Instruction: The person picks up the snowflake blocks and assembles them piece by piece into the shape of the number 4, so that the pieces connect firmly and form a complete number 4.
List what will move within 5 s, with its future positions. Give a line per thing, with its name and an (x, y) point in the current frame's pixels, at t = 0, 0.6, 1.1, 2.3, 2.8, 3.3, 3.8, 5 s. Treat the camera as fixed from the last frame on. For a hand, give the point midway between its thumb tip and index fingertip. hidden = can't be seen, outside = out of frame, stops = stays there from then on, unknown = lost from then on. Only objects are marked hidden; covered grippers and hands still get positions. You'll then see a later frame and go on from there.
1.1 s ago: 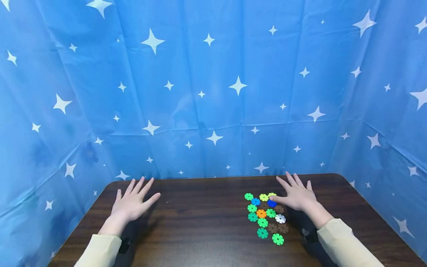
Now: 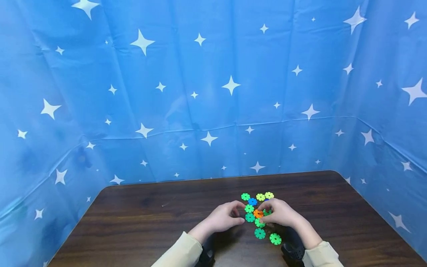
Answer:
teal green snowflake block: (250, 217) (250, 217) (250, 217) (239, 216) (219, 201) (202, 192) (203, 195) (209, 196)
bright green snowflake block: (260, 222) (260, 222) (260, 222) (263, 224) (253, 208) (233, 196) (222, 193) (217, 193)
left hand: (238, 208) (245, 212) (244, 212) (234, 208) (216, 196) (201, 189) (199, 190) (203, 193)
right hand: (250, 210) (252, 216) (252, 216) (258, 217) (246, 205) (227, 193) (218, 189) (213, 188)

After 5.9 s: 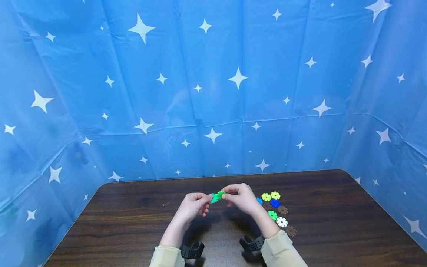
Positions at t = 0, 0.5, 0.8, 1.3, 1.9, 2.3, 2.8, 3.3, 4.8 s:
teal green snowflake block: (214, 198) (214, 197) (211, 199) (209, 206) stops
bright green snowflake block: (253, 209) (253, 209) (253, 209) (253, 209) (253, 209) (253, 209) (253, 209) (255, 208) (224, 192)
right hand: (216, 190) (215, 189) (213, 190) (211, 193) (231, 192) (245, 198) (245, 202) (246, 203) (218, 183)

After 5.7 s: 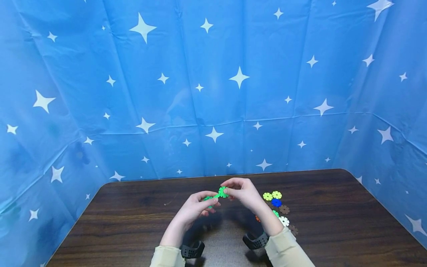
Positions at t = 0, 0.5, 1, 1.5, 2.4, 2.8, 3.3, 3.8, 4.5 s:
teal green snowflake block: (207, 200) (207, 199) (208, 200) (208, 200) (207, 209) stops
right hand: (218, 184) (217, 184) (218, 184) (217, 185) (214, 187) (226, 192) (250, 207) (251, 211) (249, 203)

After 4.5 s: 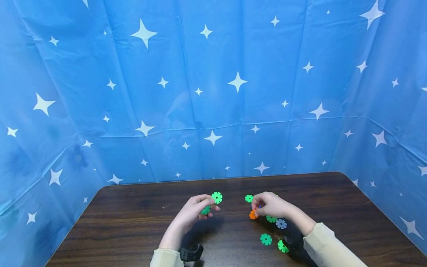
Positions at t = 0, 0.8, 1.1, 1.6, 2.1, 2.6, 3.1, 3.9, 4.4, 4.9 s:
teal green snowflake block: (206, 211) (207, 210) (206, 210) (205, 208) (205, 209) (204, 214) (201, 219) stops
bright green snowflake block: (217, 197) (217, 197) (216, 197) (216, 198) (216, 198) (215, 202) (213, 207) stops
orange snowflake block: (254, 214) (226, 190) (225, 191) (223, 193) (222, 193) (221, 195) (219, 199) stops
right hand: (247, 205) (222, 182) (220, 184) (219, 185) (218, 186) (217, 187) (214, 190) (243, 207) (256, 225) (256, 229)

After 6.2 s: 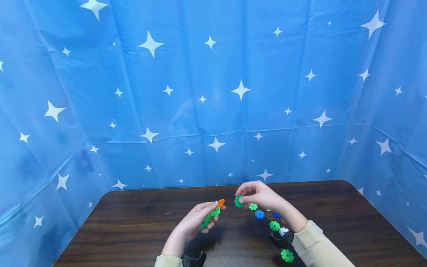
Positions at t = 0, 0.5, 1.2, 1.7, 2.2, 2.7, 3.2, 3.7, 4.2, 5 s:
teal green snowflake block: (240, 201) (226, 191) (222, 193) stops
right hand: (231, 194) (220, 183) (218, 185) (215, 187) (215, 188) (215, 186) (214, 187) (225, 192) (253, 217) (277, 245)

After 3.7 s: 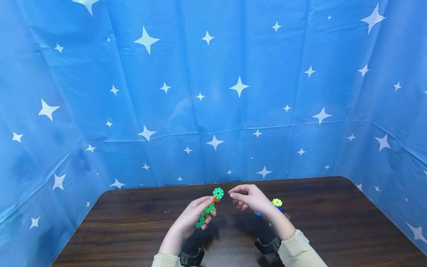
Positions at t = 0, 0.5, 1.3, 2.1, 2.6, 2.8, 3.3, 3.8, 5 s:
bright green snowflake block: (287, 253) (287, 253) (287, 253) (286, 253) (279, 244) (264, 219) (236, 190) (230, 189) (225, 191)
right hand: (224, 190) (252, 215) (276, 242) (276, 244) (268, 233) (253, 211) (230, 182) (225, 181) (221, 182)

